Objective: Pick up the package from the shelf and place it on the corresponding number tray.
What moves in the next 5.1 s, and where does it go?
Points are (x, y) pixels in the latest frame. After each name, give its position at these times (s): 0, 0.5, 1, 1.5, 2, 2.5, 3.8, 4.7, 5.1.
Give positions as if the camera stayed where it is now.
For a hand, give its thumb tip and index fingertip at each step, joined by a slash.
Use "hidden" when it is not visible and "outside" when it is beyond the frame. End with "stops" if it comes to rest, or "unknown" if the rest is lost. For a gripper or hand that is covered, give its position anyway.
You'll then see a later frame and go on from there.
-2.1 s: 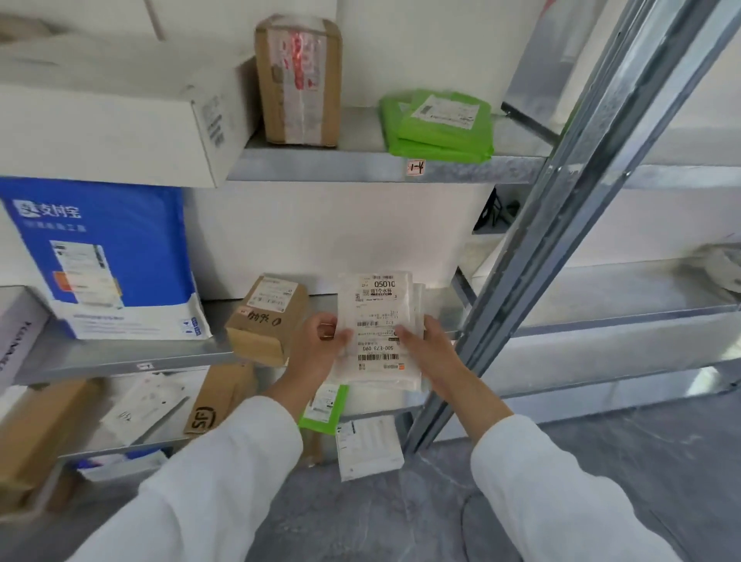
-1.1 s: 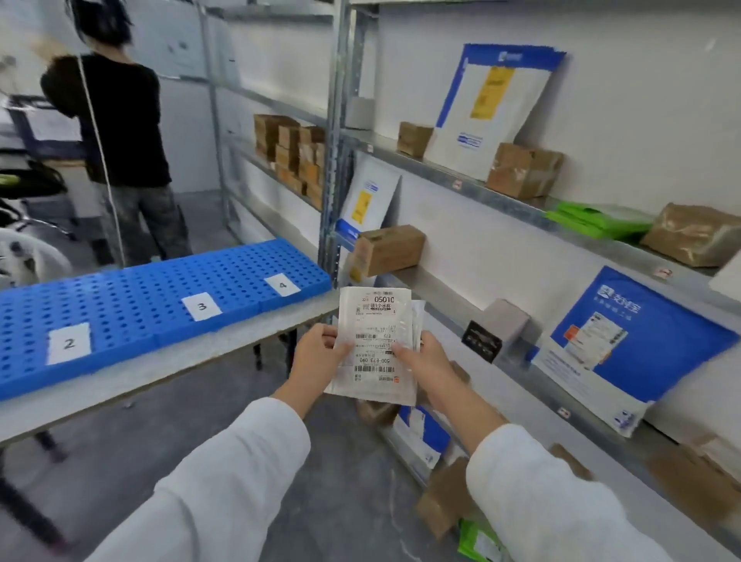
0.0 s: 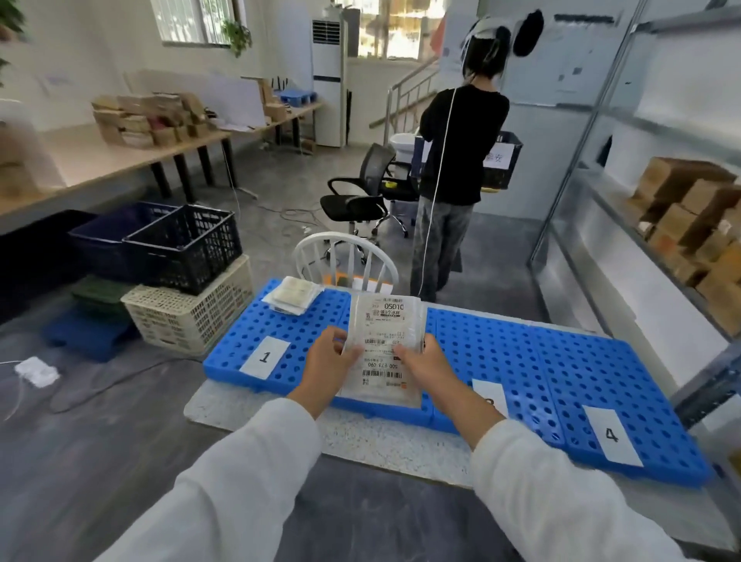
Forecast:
white mailer bunch labeled 0501C: (383, 349) (313, 284) (301, 272) (297, 274) (295, 287) (289, 271) hidden hidden hidden
left hand: (361, 343)/(349, 340) (297, 281)/(293, 280) (287, 269)/(285, 265) (282, 270)/(283, 267) (281, 281)/(280, 280) (294, 247)/(296, 243) (722, 461)/outside outside outside
right hand: (395, 343)/(405, 337) (325, 287)/(338, 286) (307, 277)/(330, 273) (304, 279)/(318, 277) (305, 292)/(314, 293) (315, 262)/(328, 257) (730, 495)/outside outside outside

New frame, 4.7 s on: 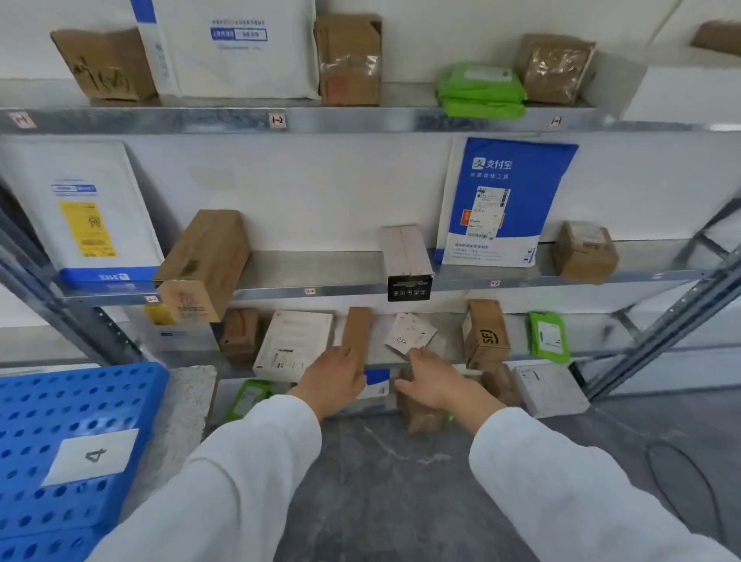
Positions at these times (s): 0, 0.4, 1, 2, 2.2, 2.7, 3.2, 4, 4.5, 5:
white mailer bunch marked 032: (410, 334) (410, 334) (410, 334) (412, 340) (410, 345) (421, 351) (386, 389) (267, 482) outside hidden
left hand: (362, 369)/(358, 356) (352, 335)/(349, 327) (387, 353)/(381, 347) (396, 340)/(395, 345) (396, 353)/(394, 350) (401, 354)/(408, 352) (358, 388)/(355, 380) (213, 503)/(216, 480) outside unknown
right hand: (395, 380)/(407, 357) (383, 348)/(394, 335) (409, 357)/(414, 352) (417, 345)/(427, 344) (420, 354)/(424, 349) (433, 357)/(434, 355) (402, 398)/(406, 391) (298, 428)/(289, 416) outside outside

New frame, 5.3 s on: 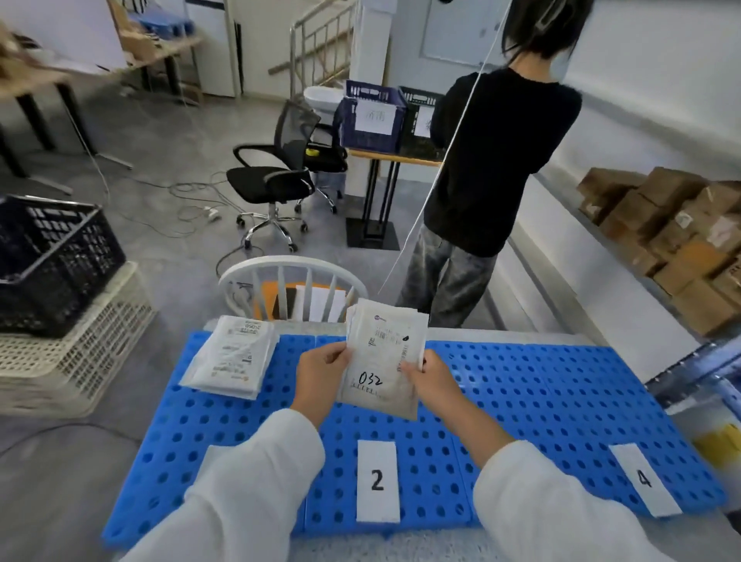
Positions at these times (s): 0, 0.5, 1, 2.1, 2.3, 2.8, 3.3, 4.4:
white mailer bunch marked 032: (383, 357) (255, 332) (223, 341) (215, 366) (213, 372) hidden hidden hidden
left hand: (348, 351)/(358, 348) (231, 339)/(235, 332) (198, 351)/(197, 347) (416, 292)/(413, 271) (520, 358)/(512, 317) outside unknown
right hand: (403, 359)/(406, 359) (288, 341)/(293, 341) (248, 358)/(255, 355) (448, 309)/(467, 300) (541, 382)/(575, 362) outside unknown

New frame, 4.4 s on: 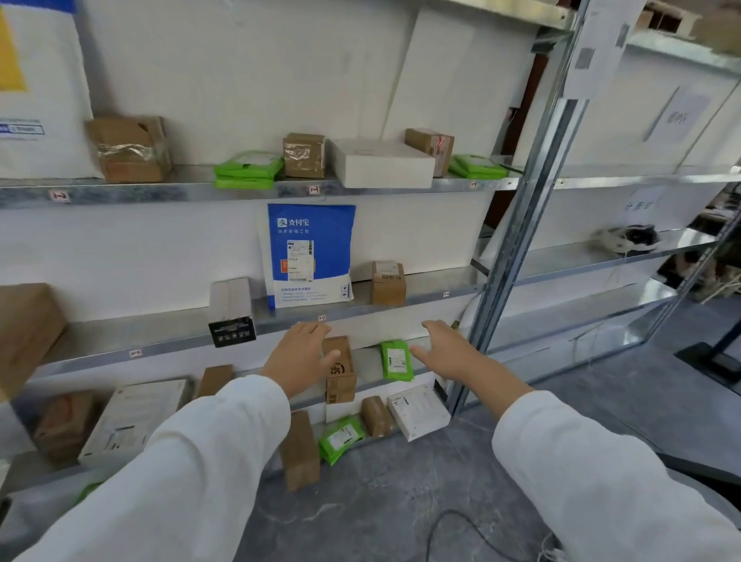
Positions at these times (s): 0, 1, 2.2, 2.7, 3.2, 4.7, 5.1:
pair of blue-and-white Alipay envelopes with yellow label: (29, 81) (29, 81) (29, 81) (33, 97) outside hidden hidden
left hand: (337, 349)/(332, 324) (235, 177)/(218, 159) outside outside outside unknown
right hand: (409, 344)/(424, 320) (256, 171)/(262, 155) (50, 96)/(82, 85) (52, 91)/(86, 79) (19, 37)/(50, 35) outside unknown

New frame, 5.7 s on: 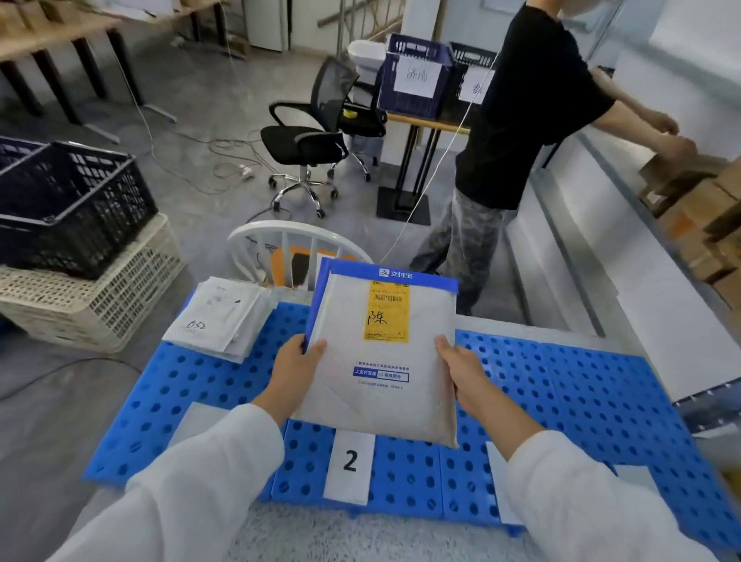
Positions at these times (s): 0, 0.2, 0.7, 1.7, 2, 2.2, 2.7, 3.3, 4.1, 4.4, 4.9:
pair of blue-and-white Alipay envelopes with yellow label: (381, 352) (380, 342) (380, 337) (424, 382) stops
left hand: (321, 337)/(320, 348) (321, 337)/(321, 338) (330, 333)/(327, 327) (463, 303)/(466, 291) (673, 305)/(689, 279) outside outside outside outside outside outside
right hand: (434, 336)/(428, 348) (422, 334)/(423, 340) (402, 352)/(416, 343) (529, 334)/(535, 313) (740, 352)/outside outside outside outside outside outside outside

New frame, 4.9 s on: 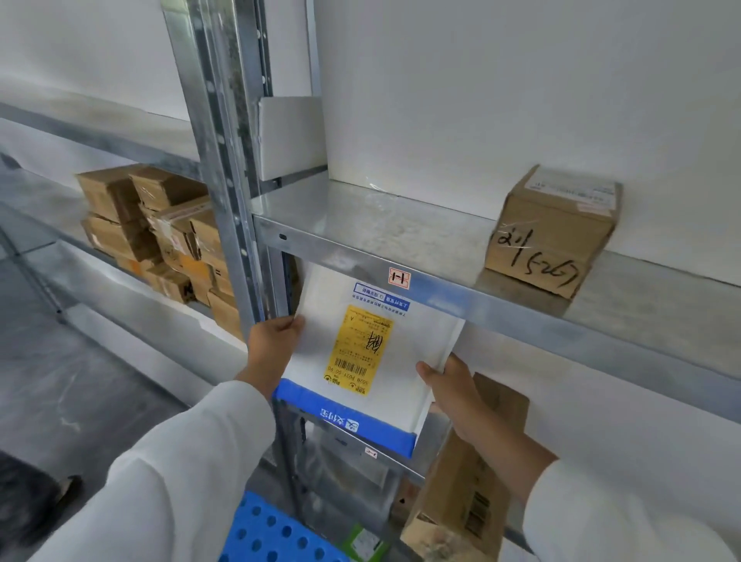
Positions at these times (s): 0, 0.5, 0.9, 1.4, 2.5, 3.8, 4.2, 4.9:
single white Alipay envelope with blue stripe and yellow label: (365, 351) (314, 431) outside hidden hidden hidden hidden hidden
left hand: (300, 317)/(299, 321) (206, 418)/(205, 416) outside unknown
right hand: (416, 360)/(420, 352) (386, 427)/(388, 407) outside outside unknown

